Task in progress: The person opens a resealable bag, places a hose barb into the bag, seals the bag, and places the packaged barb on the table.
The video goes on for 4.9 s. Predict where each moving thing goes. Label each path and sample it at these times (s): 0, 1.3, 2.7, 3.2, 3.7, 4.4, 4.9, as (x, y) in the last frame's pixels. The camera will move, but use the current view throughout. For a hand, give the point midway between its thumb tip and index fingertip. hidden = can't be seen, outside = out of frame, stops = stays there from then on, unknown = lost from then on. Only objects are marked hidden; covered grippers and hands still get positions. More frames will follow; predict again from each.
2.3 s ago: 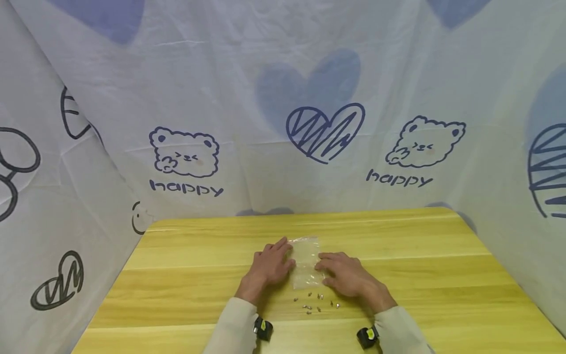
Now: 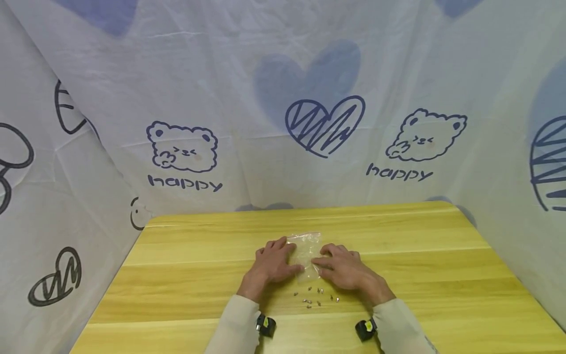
left hand: (297, 250) (294, 244) (283, 247) (288, 246) (295, 245) (297, 248) (295, 257)

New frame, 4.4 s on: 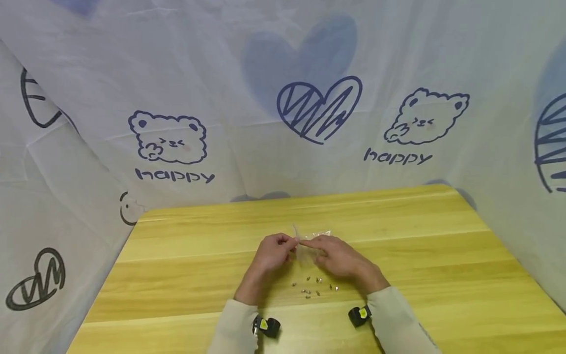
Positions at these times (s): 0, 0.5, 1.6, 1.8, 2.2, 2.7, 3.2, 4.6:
left hand: (295, 239) (292, 247) (306, 249) (306, 249) (306, 249) (304, 250) (297, 246) (292, 246)

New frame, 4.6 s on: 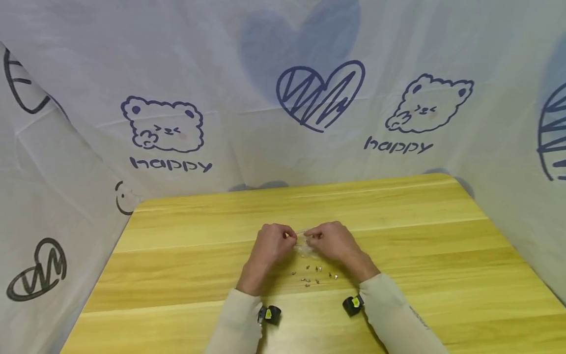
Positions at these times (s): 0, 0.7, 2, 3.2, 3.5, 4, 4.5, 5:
left hand: (292, 235) (296, 239) (299, 239) (296, 237) (291, 260) (293, 267) stops

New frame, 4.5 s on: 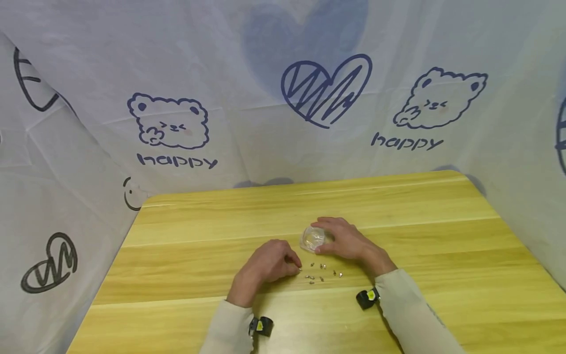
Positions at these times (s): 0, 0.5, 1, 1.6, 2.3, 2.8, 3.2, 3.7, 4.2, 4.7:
small metal hose barb: (300, 269) (300, 270) (300, 271) (304, 237) (308, 238) hidden hidden hidden hidden hidden
left hand: (297, 265) (298, 265) (297, 265) (301, 235) (304, 234) (304, 232) (298, 238) (303, 252) (309, 261) (311, 261)

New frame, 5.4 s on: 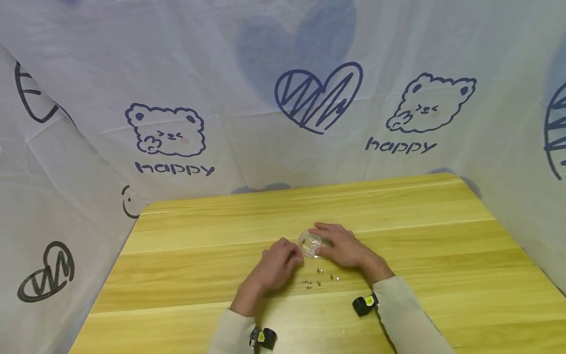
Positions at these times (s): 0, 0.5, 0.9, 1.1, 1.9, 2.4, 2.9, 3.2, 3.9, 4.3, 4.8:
small metal hose barb: (302, 258) (305, 242) (309, 240) (309, 241) hidden hidden hidden hidden hidden hidden hidden
small metal hose barb: (304, 282) (304, 282) (304, 282) (304, 282) (304, 282) (304, 282) (305, 281) (305, 280) (307, 278) (305, 273) (299, 246)
left hand: (299, 255) (301, 239) (306, 236) (306, 237) (299, 240) (301, 252) (304, 272) (302, 273) (304, 274) (302, 267) (296, 243)

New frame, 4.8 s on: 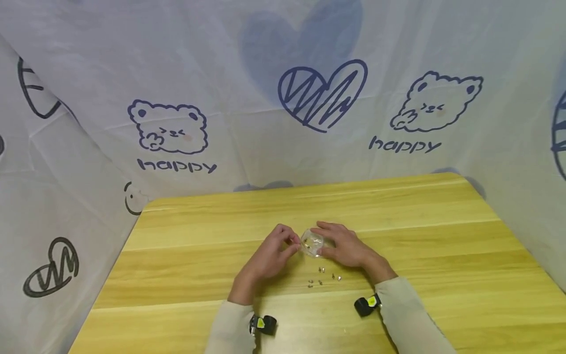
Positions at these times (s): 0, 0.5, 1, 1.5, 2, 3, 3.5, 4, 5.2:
small metal hose barb: (319, 269) (319, 269) (319, 269) (319, 269) (319, 269) (319, 269) (318, 273) (317, 276) (304, 245)
left hand: (297, 242) (304, 234) (302, 237) (302, 234) (303, 239) (313, 263) (314, 270) (313, 273) (301, 241)

